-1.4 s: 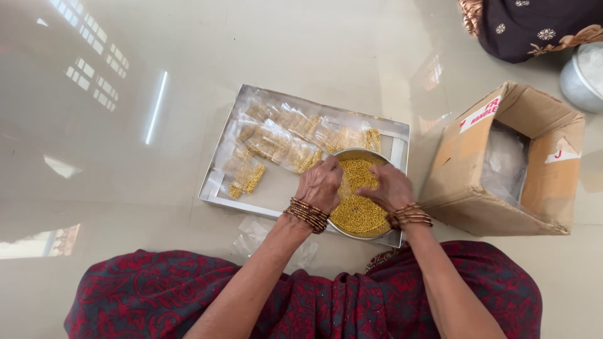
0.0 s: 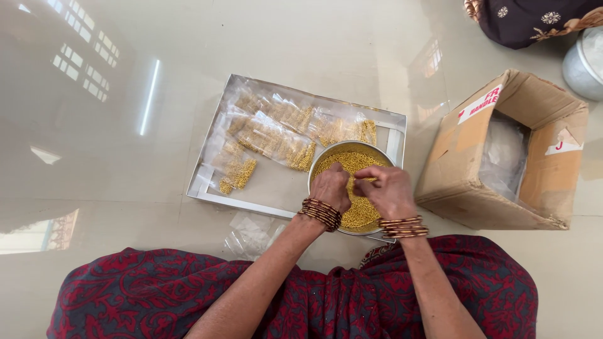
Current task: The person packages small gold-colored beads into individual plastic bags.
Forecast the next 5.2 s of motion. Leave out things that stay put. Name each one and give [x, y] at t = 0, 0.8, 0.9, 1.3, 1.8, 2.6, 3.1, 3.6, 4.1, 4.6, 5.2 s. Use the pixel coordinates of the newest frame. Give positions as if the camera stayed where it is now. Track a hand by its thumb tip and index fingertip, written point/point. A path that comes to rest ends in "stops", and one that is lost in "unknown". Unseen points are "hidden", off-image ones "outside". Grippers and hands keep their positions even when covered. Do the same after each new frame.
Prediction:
small clear plastic bag with gold beads: [351, 186] [350, 187] [350, 186] [353, 190] [367, 193] [360, 192] [271, 161] [242, 152] [237, 160] [230, 171] [230, 171]
small empty clear plastic bag: hidden hidden hidden hidden hidden hidden hidden [299, 242] [314, 226] [331, 207] [338, 209]
left hand: [343, 188]/[346, 186] [338, 185]/[342, 181] [343, 188]/[347, 184] [348, 182]/[348, 168] [352, 186]/[348, 148] [361, 178]/[361, 178] [265, 162]/[264, 156] [241, 164]/[233, 161] [235, 144]/[234, 142] [318, 209]/[318, 208] [318, 209]/[320, 211]
right hand: [357, 182]/[353, 175] [360, 179]/[359, 174] [356, 180]/[354, 176] [354, 203]/[353, 178] [384, 191]/[381, 185] [376, 191]/[377, 180] [335, 198]/[330, 189] [313, 256]/[309, 244] [316, 244]/[315, 243] [362, 211]/[338, 213] [351, 224]/[352, 228]

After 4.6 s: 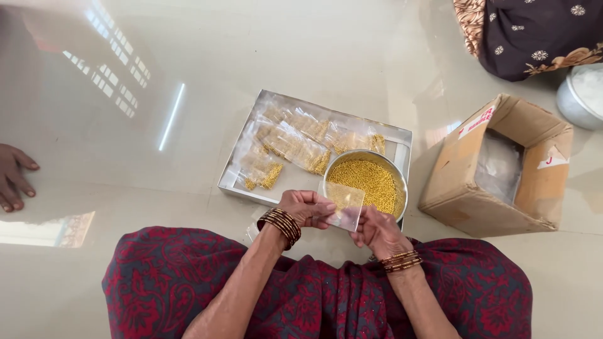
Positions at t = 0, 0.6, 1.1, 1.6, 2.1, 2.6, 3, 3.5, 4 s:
left hand: [332, 206]/[331, 206] [331, 207]/[333, 210] [339, 209]/[333, 211] [342, 212]/[342, 215] [344, 212]/[341, 214] [348, 207]/[331, 214] [346, 205]/[331, 215] [341, 206]/[343, 208] [343, 201]/[337, 202]
right hand: [371, 209]/[349, 212] [360, 222]/[360, 227] [361, 226]/[356, 229] [361, 222]/[364, 230] [366, 215]/[362, 223] [351, 219]/[359, 210] [339, 218]/[353, 210] [350, 209]/[356, 212] [343, 209]/[348, 194]

